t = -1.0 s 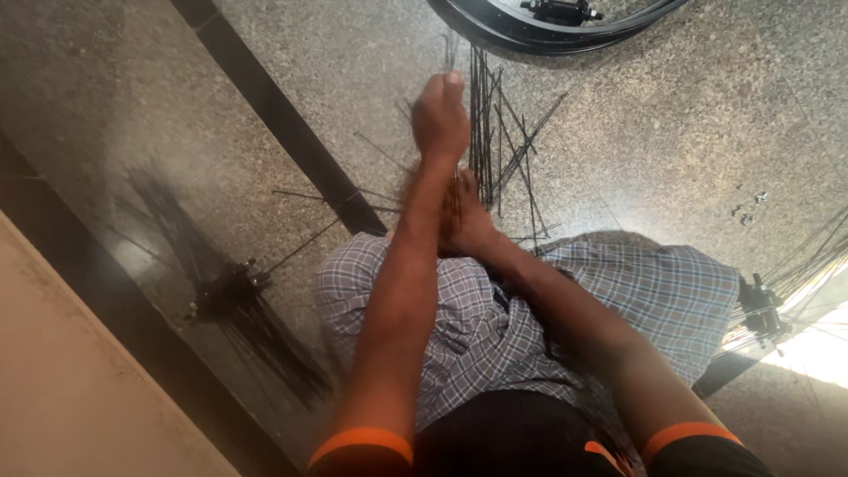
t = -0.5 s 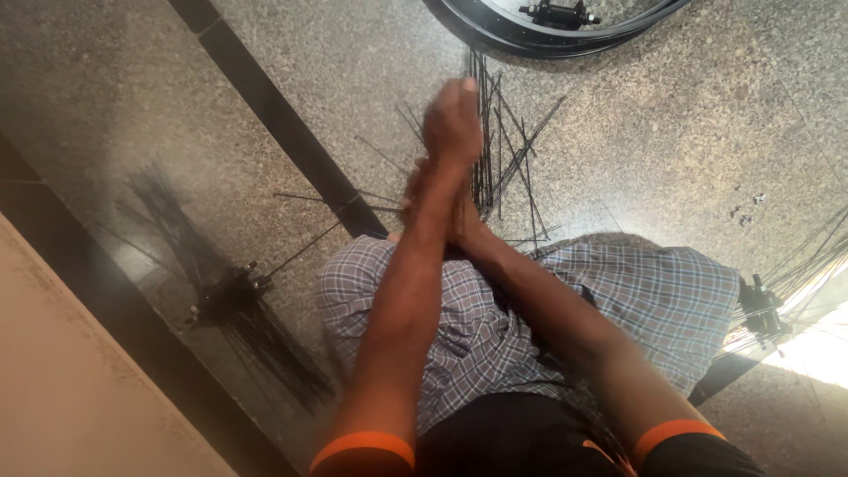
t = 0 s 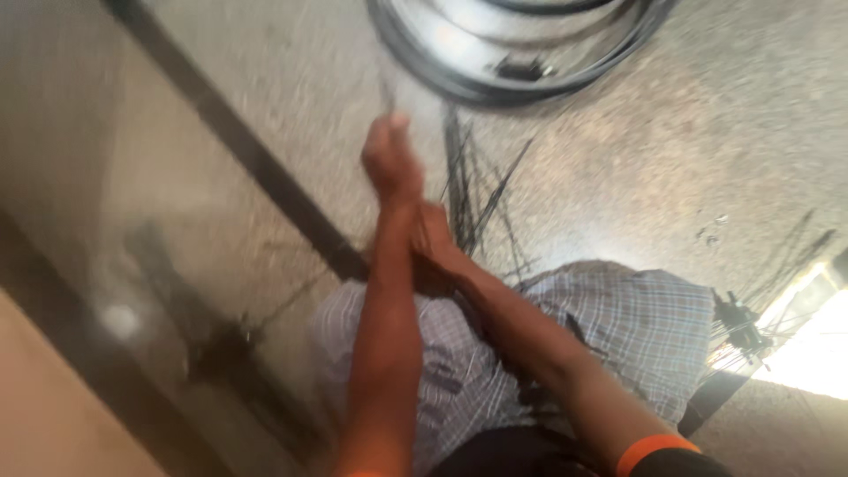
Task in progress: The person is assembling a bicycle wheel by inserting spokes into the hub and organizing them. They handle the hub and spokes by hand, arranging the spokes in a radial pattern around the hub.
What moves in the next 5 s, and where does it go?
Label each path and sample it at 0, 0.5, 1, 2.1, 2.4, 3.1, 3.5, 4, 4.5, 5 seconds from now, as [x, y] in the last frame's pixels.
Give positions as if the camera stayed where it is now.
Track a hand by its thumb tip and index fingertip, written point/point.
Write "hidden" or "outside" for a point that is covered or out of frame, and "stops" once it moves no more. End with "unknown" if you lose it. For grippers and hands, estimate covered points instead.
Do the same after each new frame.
bunch of black spokes: [396, 156] [423, 163] [430, 162] [436, 167] [447, 176] [442, 162] [437, 159] [437, 165] [329, 143] [363, 149]
single black spoke: hidden [804, 47] [550, 171] [560, 173] [534, 181] hidden hidden hidden hidden hidden
single black spoke: [346, 243] [346, 243] [346, 243] [346, 243] [346, 243] [346, 243] [346, 243] [398, 234] [432, 270] [432, 270]
left hand: [394, 118]/[403, 120] [422, 122]/[437, 129] [426, 126]/[443, 130] [434, 129]/[449, 133] [448, 134]/[461, 137] [439, 117]/[447, 123] [433, 110]/[435, 118] [435, 117]/[442, 127] [311, 110]/[326, 106] [342, 112]/[356, 112]
right hand: [405, 216]/[402, 206] [729, 115]/[778, 62] [554, 171]/[554, 151] [558, 176]/[558, 154] [536, 174]/[539, 158] [451, 211]/[458, 210] [399, 249]/[403, 228] [385, 262]/[385, 248] [428, 195]/[431, 195] [416, 171]/[422, 174]

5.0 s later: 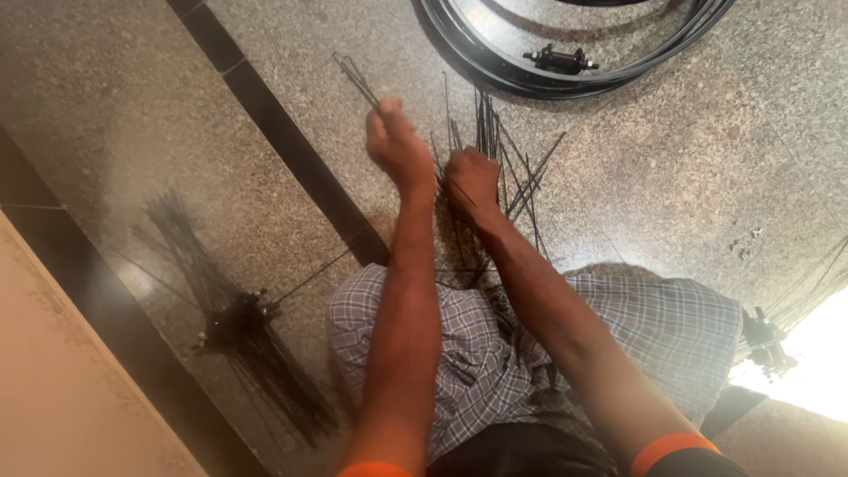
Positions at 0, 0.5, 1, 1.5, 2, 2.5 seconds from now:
bunch of black spokes: [401, 142] [402, 147] [400, 145] [403, 146] [459, 143] [439, 163]
single black spoke: [449, 148] [449, 148] [457, 176] [450, 158] hidden hidden
left hand: [384, 101]/[397, 100] [380, 108]/[395, 104] [381, 107]/[394, 103] [386, 108]/[401, 107] [458, 104]/[466, 121] [436, 121]/[443, 144]
right hand: [451, 164]/[456, 168] [453, 185]/[460, 188] [461, 188]/[464, 189] [453, 171]/[456, 170] [482, 157]/[477, 137] [465, 297]/[469, 290]

